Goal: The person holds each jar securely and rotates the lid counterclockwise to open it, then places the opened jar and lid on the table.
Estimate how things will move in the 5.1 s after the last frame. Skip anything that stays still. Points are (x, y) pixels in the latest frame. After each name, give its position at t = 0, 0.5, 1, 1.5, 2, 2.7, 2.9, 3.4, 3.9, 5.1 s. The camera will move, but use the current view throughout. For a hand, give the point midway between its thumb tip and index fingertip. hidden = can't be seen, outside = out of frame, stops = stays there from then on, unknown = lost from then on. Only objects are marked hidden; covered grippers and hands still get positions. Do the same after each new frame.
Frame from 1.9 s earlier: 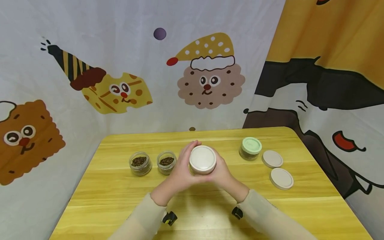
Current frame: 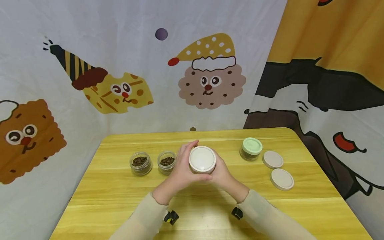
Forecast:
white round lid: (202, 158) (204, 158) (201, 160) (204, 160) (201, 162) (200, 162) (201, 162) (200, 162) (200, 163) (172, 157)
left hand: (206, 160) (204, 158) (205, 159) (202, 160) (205, 163) (205, 162) (205, 162) (207, 162) (207, 163) (180, 156)

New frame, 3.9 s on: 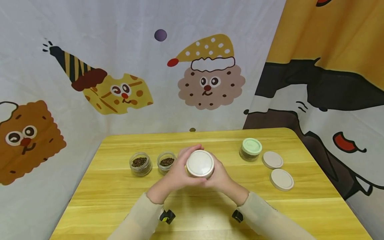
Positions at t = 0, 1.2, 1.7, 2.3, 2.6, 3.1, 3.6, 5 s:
white round lid: (200, 163) (171, 157) (151, 170) (144, 181) (144, 184) (141, 185) (140, 184) (138, 186)
clear jar of white grains: (202, 171) (204, 165) (212, 161) (218, 159) (220, 159) (222, 158) stops
left hand: (206, 164) (179, 156) (158, 169) (147, 180) (145, 185) (142, 187) (142, 187) (137, 170)
right hand: (199, 167) (201, 167) (210, 163) (217, 159) (218, 159) (220, 159) stops

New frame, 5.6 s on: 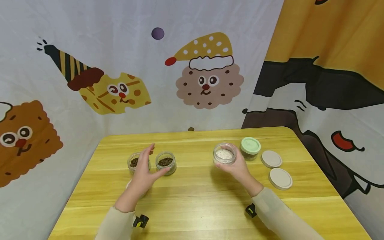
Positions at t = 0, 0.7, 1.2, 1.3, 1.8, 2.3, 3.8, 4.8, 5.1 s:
left hand: (162, 156) (198, 152) (205, 151) (206, 150) (212, 151) (213, 153) (214, 158) (218, 157) (223, 158)
right hand: (222, 155) (222, 153) (222, 151) (222, 151) (223, 151) (223, 151) (228, 149) (249, 140) (258, 143)

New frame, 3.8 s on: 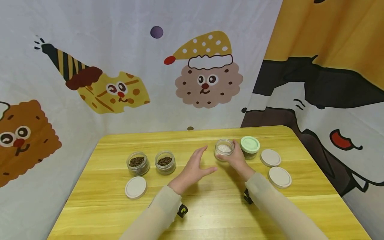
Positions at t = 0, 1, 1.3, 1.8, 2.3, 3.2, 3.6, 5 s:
light green round lid: (250, 144) (250, 144) (250, 144) (250, 144) (250, 144) (251, 144) (250, 142) (235, 144)
clear jar of dark contents: (249, 153) (249, 153) (249, 153) (247, 152) (247, 152) (248, 152) (248, 150) (234, 154)
left hand: (213, 157) (217, 157) (223, 157) (230, 157) (230, 157) (224, 156) (222, 156) (205, 150)
right hand: (227, 148) (248, 139) (257, 142) (255, 146) (252, 147) (250, 148) (250, 146) (234, 147)

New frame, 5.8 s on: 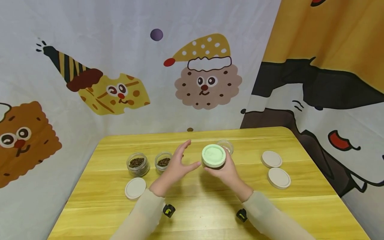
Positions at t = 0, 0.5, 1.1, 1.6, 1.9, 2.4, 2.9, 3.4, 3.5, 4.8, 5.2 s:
light green round lid: (214, 155) (204, 159) (197, 158) (197, 158) (197, 157) (198, 157) (198, 156) (200, 155) (200, 155) (201, 157) (198, 158)
clear jar of dark contents: (214, 165) (204, 168) (199, 167) stops
left hand: (197, 151) (194, 156) (196, 156) (200, 157) (202, 158) (204, 157) (206, 156) (205, 155) (204, 155) (203, 155) (204, 159)
right hand: (212, 158) (201, 162) (197, 161) stops

